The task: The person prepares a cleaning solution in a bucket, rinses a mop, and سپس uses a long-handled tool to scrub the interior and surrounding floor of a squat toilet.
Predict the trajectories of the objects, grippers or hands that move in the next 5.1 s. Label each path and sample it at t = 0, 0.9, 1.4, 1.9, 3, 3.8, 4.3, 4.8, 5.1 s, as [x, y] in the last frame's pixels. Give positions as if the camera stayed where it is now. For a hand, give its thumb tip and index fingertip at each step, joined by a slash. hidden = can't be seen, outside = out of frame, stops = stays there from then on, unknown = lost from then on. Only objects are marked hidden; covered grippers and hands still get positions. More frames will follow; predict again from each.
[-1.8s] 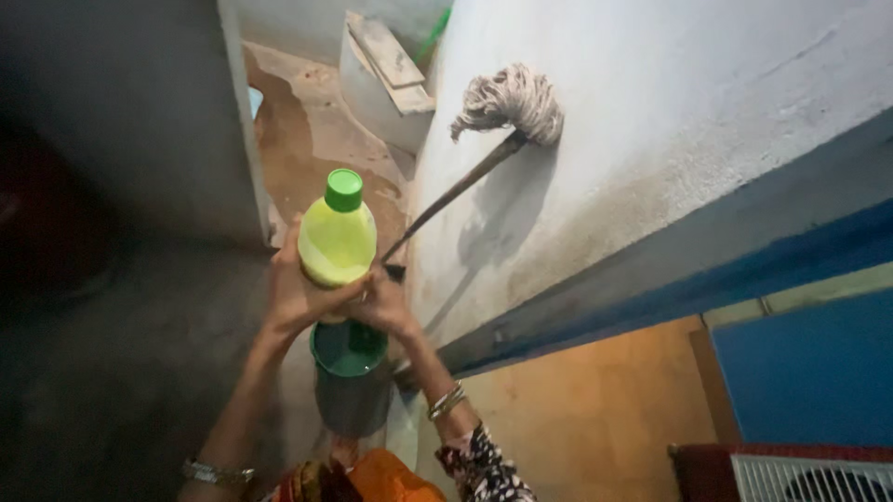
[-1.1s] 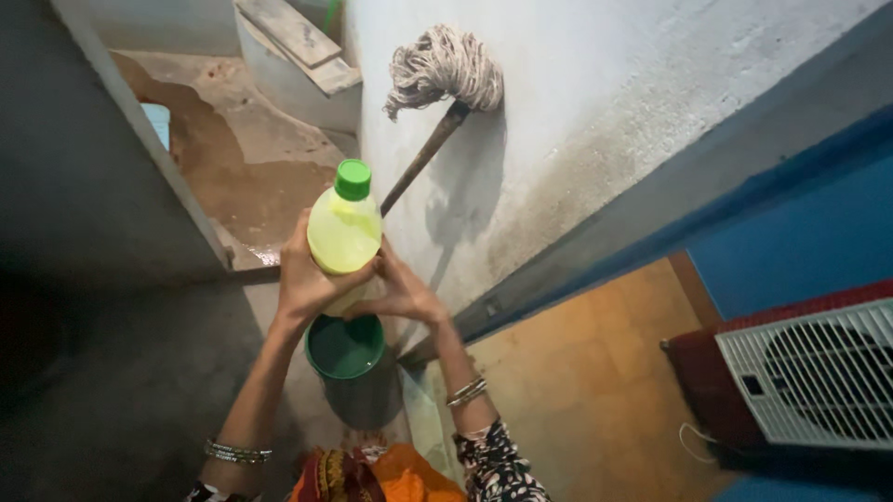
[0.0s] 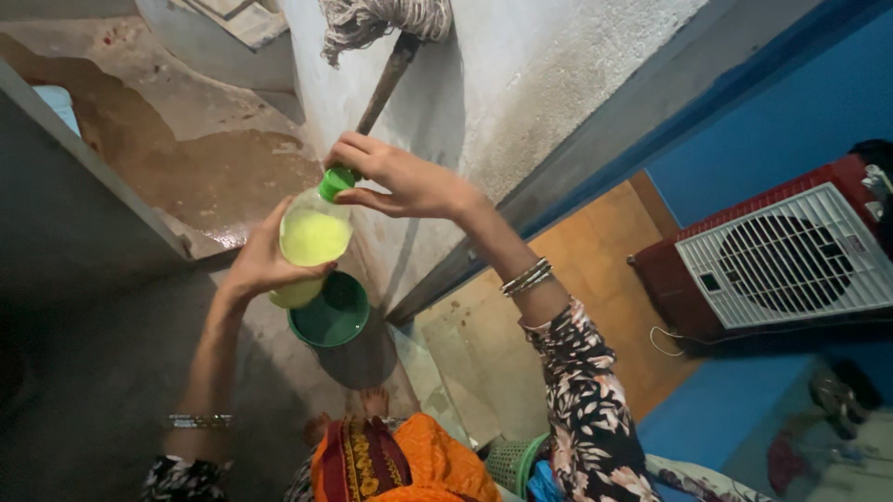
plastic bottle of yellow cleaner: [311, 243] [302, 245] [304, 249] [298, 256] [288, 262] [271, 281] [263, 295] [253, 305] [253, 306]
green bottle cap: [336, 183] [342, 198] [346, 208] [347, 216] [337, 217] [358, 219] stops
left hand: [332, 266]/[318, 204] [314, 270]/[295, 212] [312, 275]/[294, 218] [308, 282]/[291, 229] [299, 289]/[278, 233] [276, 311]/[261, 256] [267, 328]/[251, 273] [261, 335]/[240, 275] [261, 338]/[241, 279]
right hand: [333, 204]/[327, 169] [335, 204]/[343, 192] [332, 204]/[335, 177] [344, 225]/[333, 205] [327, 225]/[328, 203] [357, 232]/[352, 210] stops

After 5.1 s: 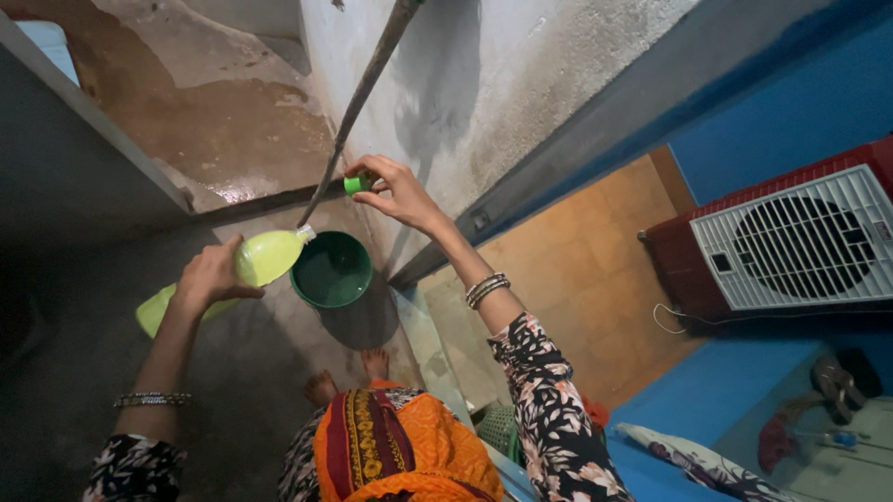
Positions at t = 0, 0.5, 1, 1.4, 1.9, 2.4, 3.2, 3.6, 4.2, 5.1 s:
plastic bottle of yellow cleaner: [251, 265] [249, 271] [250, 259] [259, 260] [254, 273] [256, 268] [255, 259] [287, 246] [305, 236] [310, 225]
green bottle cap: [354, 184] [354, 188] [357, 188] [358, 186] [363, 185] [365, 186] [363, 177] [332, 182] [340, 184] [350, 181]
left hand: [259, 298]/[239, 236] [257, 305]/[236, 244] [265, 289]/[232, 232] [269, 292]/[247, 236] [263, 305]/[241, 255] [266, 302]/[240, 251] [278, 278]/[237, 227] [308, 267]/[279, 214] [324, 259]/[292, 202] [330, 249]/[291, 195]
right hand: [352, 198]/[348, 173] [354, 202]/[350, 179] [356, 200]/[353, 176] [356, 199]/[354, 172] [361, 198]/[358, 174] [364, 198]/[361, 175] [365, 190]/[362, 162] [347, 190]/[321, 169] [324, 172]/[355, 180] [345, 167]/[351, 159]

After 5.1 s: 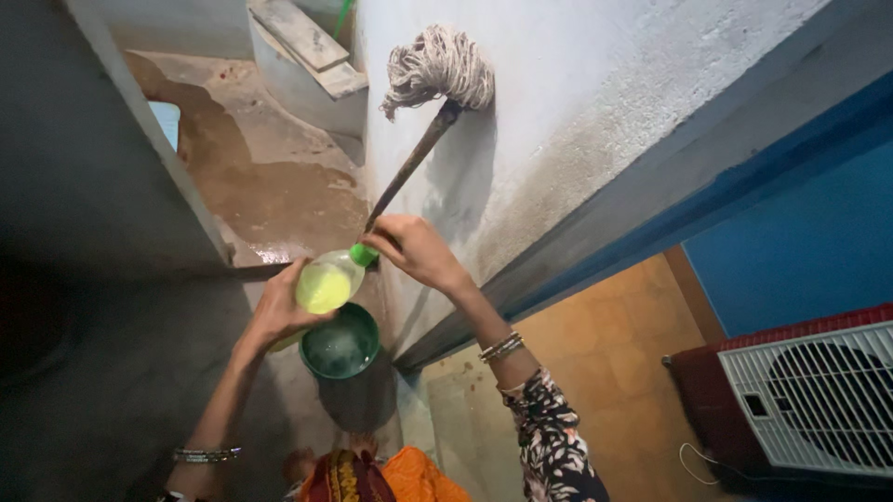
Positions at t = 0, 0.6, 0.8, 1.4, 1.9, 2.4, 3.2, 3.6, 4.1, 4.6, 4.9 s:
plastic bottle of yellow cleaner: [322, 289] [328, 288] [327, 288] [312, 289] [130, 401] outside outside hidden hidden hidden hidden
green bottle cap: [363, 254] [371, 248] [370, 248] [333, 239] [84, 344] outside hidden hidden hidden hidden hidden
left hand: [335, 313]/[313, 260] [339, 313]/[320, 262] [341, 311]/[317, 260] [337, 304]/[299, 261] [176, 389]/[89, 382] outside outside unknown
right hand: [361, 241]/[367, 236] [376, 266]/[364, 242] [370, 262]/[366, 238] [351, 253]/[345, 215] [224, 384]/[199, 350] outside outside unknown

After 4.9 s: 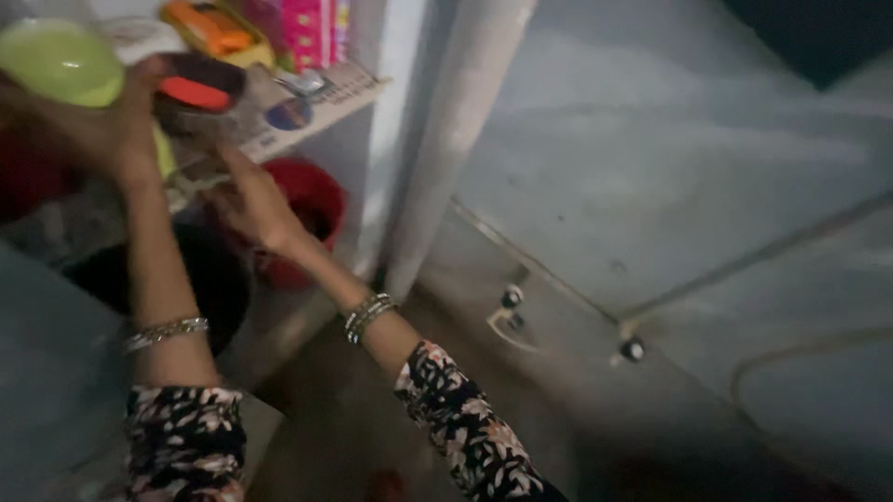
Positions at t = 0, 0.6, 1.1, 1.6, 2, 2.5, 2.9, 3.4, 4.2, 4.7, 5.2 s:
string mop with wooden handle: outside outside outside outside outside [724, 500] [689, 452] [642, 473] [535, 418] [536, 374] [629, 332]
left hand: [149, 95]/[8, 76] [254, 220]/[213, 204] [534, 346]/[528, 345] [678, 442]/[672, 436] [768, 500]/[764, 492] outside [736, 408]/[730, 429] [684, 427]/[689, 435] [620, 440]/[608, 427] [640, 469]/[628, 456] [677, 486]/[664, 467]
right hand: [215, 196]/[208, 135] [297, 268]/[290, 230] [565, 380]/[567, 371] outside outside outside outside outside outside [706, 442]/[727, 426] [725, 402]/[755, 394]

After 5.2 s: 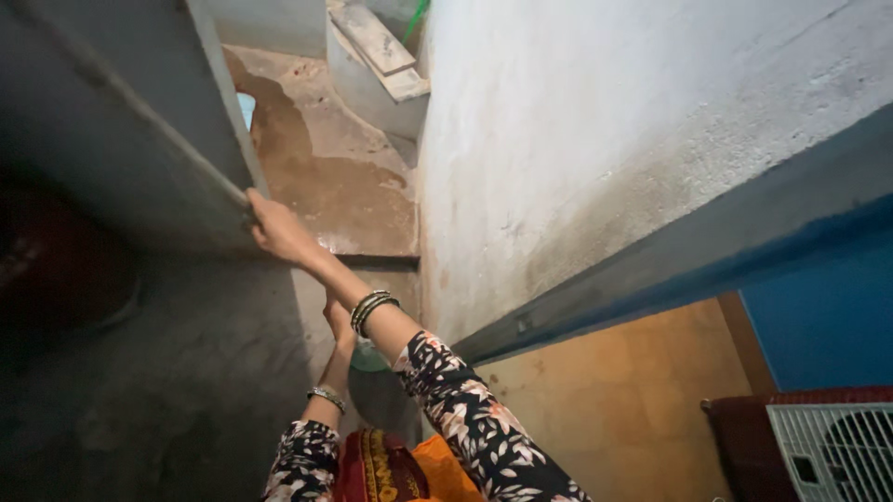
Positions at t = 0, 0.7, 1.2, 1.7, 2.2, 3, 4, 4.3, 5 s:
string mop with wooden handle: [251, 209] [372, 225] [387, 256] [392, 244] [397, 261] [461, 225] [481, 207] [451, 221] [434, 227]
left hand: [350, 280]/[339, 278] [379, 253]/[375, 228] [392, 290]/[391, 272] [396, 279]/[395, 266] [396, 292]/[393, 276] [460, 242]/[459, 214] [483, 221]/[486, 169] [457, 237]/[460, 225] [442, 247]/[451, 220]
right hand: [244, 226]/[245, 191] [355, 211]/[373, 179] [378, 269]/[385, 248] [378, 236]/[381, 232] [383, 259]/[386, 259] [473, 167]/[473, 174] [510, 122]/[508, 154] [463, 166]/[460, 188] [445, 175]/[439, 205]

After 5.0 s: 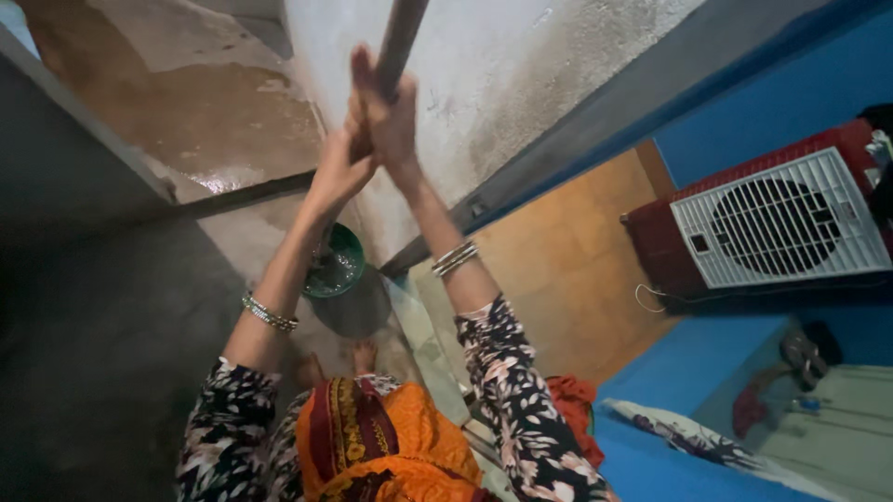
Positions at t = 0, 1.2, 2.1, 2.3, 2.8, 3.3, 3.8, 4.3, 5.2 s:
string mop with wooden handle: [366, 132] [386, 138] [368, 181] [375, 144] [370, 160] [381, 229] [443, 283] [407, 300] [420, 324]
left hand: [377, 152]/[377, 117] [394, 150]/[398, 141] [376, 193]/[374, 185] [385, 148]/[389, 134] [382, 173]/[384, 165] [389, 232]/[391, 213] [433, 297]/[431, 276] [409, 334]/[405, 311] [391, 282]/[395, 290]
right hand: [361, 63]/[364, 104] [379, 65]/[383, 104] [354, 145]/[358, 174] [369, 67]/[376, 111] [358, 114]/[368, 148] [379, 256]/[385, 256] [364, 253]/[373, 249] [396, 308]/[406, 309] [456, 348]/[459, 355]

